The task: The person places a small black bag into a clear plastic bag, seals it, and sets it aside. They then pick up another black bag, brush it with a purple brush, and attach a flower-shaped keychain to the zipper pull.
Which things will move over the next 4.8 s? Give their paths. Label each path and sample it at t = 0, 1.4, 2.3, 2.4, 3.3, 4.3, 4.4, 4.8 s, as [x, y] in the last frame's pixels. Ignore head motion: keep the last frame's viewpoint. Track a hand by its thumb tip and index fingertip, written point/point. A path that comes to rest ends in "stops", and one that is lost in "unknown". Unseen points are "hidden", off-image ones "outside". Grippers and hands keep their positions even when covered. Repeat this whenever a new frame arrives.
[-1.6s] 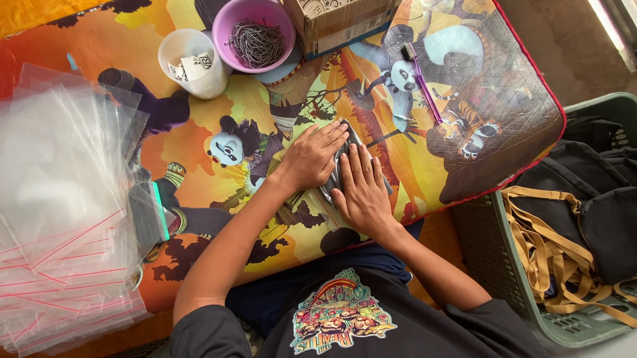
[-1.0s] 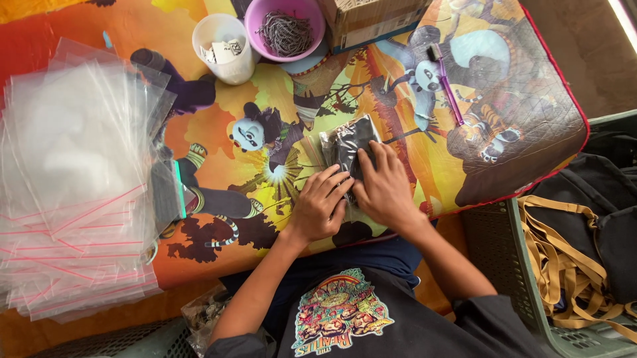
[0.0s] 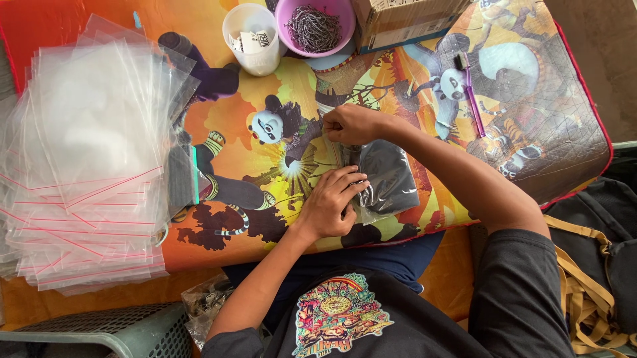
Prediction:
black pouch in clear zip bag: [378, 179] [396, 183] [199, 243] outside stops
black pouch with tan strap: [624, 278] [624, 278] [624, 278] [624, 278] [624, 278] outside outside outside
left hand: [348, 210]/[368, 184] [356, 185]/[338, 160] [119, 253]/[124, 230] [128, 246]/[107, 243] outside [628, 320]/outside [629, 319]/[631, 285] outside
right hand: [330, 136]/[336, 136] [416, 173]/[433, 161] [290, 248]/[304, 187] [337, 266]/[356, 203] outside outside outside outside

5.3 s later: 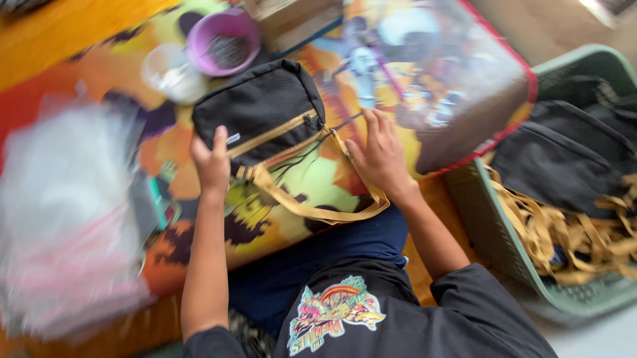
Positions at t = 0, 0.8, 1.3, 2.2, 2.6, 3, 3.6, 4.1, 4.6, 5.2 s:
black pouch with tan strap: [261, 114] [254, 125] [256, 128] [280, 132] [283, 131] [276, 137] [280, 139] stops
left hand: [220, 123]/[211, 113] [330, 187]/[310, 152] [296, 164]/[307, 166] [299, 186]/[300, 192] [296, 179]/[298, 188] [313, 164]/[313, 182] [287, 200]/[279, 196] [288, 196]/[288, 183] [288, 188]/[279, 179] [284, 190]/[275, 181]
right hand: [349, 143]/[362, 108] [322, 166]/[321, 161] [306, 135]/[319, 145] [302, 181]/[305, 169] [325, 156]/[329, 155] [329, 140]/[330, 138] [340, 141]/[344, 126] [326, 169]/[324, 158] [333, 143]/[335, 136] [333, 141]/[338, 139]

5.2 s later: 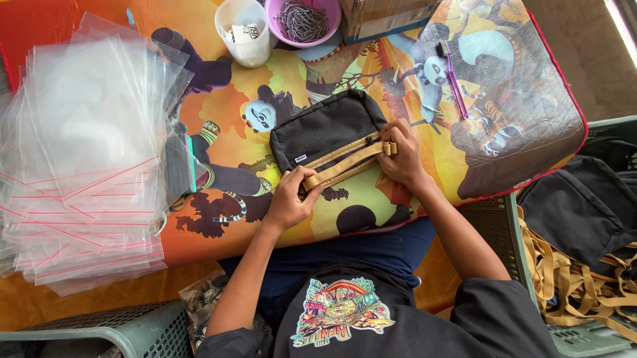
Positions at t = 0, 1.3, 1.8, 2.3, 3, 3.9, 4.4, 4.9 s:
black pouch with tan strap: [328, 136] [325, 138] [326, 145] [317, 123] [334, 140] [331, 140] stops
left hand: [323, 187]/[316, 177] [248, 286]/[250, 288] unknown
right hand: [378, 144]/[384, 144] [368, 148]/[375, 144] [356, 150]/[365, 146] [349, 139]/[356, 138] [371, 165]/[379, 161] [378, 149]/[386, 149] [370, 171]/[367, 164] [362, 175]/[358, 169]

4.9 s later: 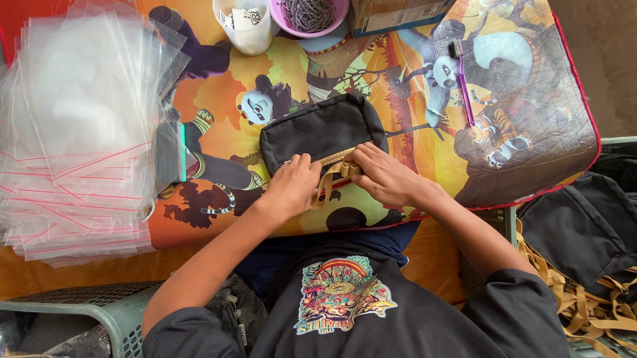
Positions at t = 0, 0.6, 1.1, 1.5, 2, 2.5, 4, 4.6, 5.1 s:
black pouch with tan strap: [322, 137] [326, 140] [333, 148] [340, 139] [341, 140] [337, 141] [339, 133] stops
left hand: [314, 189]/[313, 175] [313, 172]/[312, 167] [328, 187]/[327, 183] [319, 206]/[319, 175] [324, 191]/[310, 178] [299, 161]/[295, 166] [286, 152]/[288, 153] [286, 151]/[289, 151] [320, 155]/[314, 125]
right hand: [353, 179]/[350, 171] [348, 186]/[343, 169] [381, 152]/[375, 140] [382, 156]/[382, 149] [377, 175]/[377, 154] [370, 169]/[373, 157] [374, 170]/[376, 169] [380, 178]/[380, 178] [348, 197]/[350, 182]

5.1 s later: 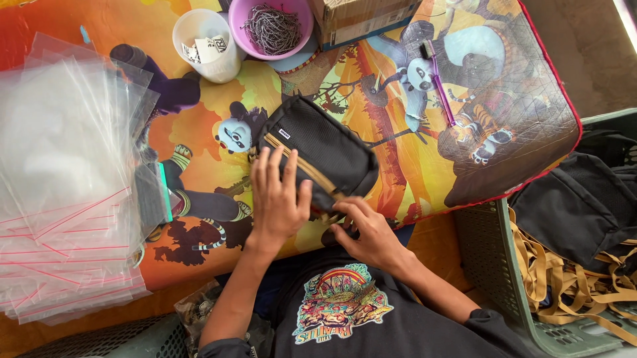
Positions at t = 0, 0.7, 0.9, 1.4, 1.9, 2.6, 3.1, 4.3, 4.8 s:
black pouch with tan strap: [318, 154] [316, 167] [311, 168] [307, 168] [307, 167] [311, 169] stops
purple toothbrush: [439, 84] [439, 84] [436, 75] [305, 173] [307, 98] [302, 112] [285, 119] [338, 121] [343, 112]
left hand: [303, 182]/[292, 152] [299, 186]/[292, 151] [283, 177]/[273, 153] [280, 177]/[258, 156] [281, 179]/[259, 156] [283, 180]/[285, 164] [286, 181]/[290, 164] stops
right hand: [337, 218]/[337, 204] [406, 106]/[423, 90] [429, 92]/[444, 85] [324, 165]/[326, 162] [323, 113]/[323, 114] [318, 123]/[318, 117] [311, 126]/[309, 122] [355, 119]/[353, 121] [360, 112]/[358, 111]

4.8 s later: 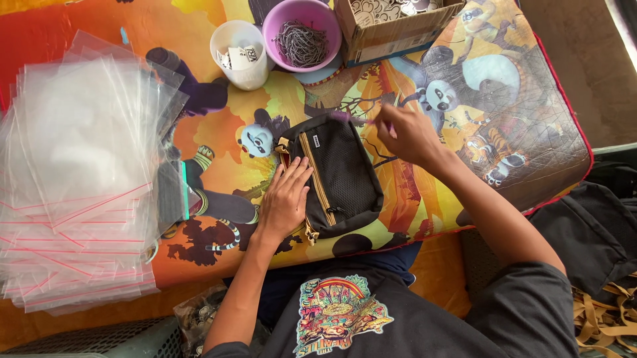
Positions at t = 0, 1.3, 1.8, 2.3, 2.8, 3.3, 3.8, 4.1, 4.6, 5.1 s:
black pouch with tan strap: [334, 176] [334, 178] [336, 179] [336, 179] [338, 179] [334, 179] [338, 188] stops
purple toothbrush: [366, 122] [403, 204] [399, 204] [407, 195] [418, 179] [380, 220] [381, 185] [338, 214] [335, 226] [339, 142]
left hand: [308, 185]/[313, 167] [310, 187]/[317, 171] [341, 203]/[320, 172] [337, 204]/[319, 171] [336, 206]/[320, 172] [334, 203]/[319, 173] [307, 190]/[320, 176] [298, 175]/[313, 164] [298, 181]/[313, 162] [307, 217]/[318, 176]
right hand: [382, 124]/[381, 124] [420, 213]/[416, 212] [410, 200]/[418, 197] [424, 187]/[428, 186] [433, 194]/[440, 193] [393, 221]/[398, 220] [396, 188]/[399, 188] [356, 215]/[356, 210] [351, 221]/[353, 222] [354, 155]/[359, 155]

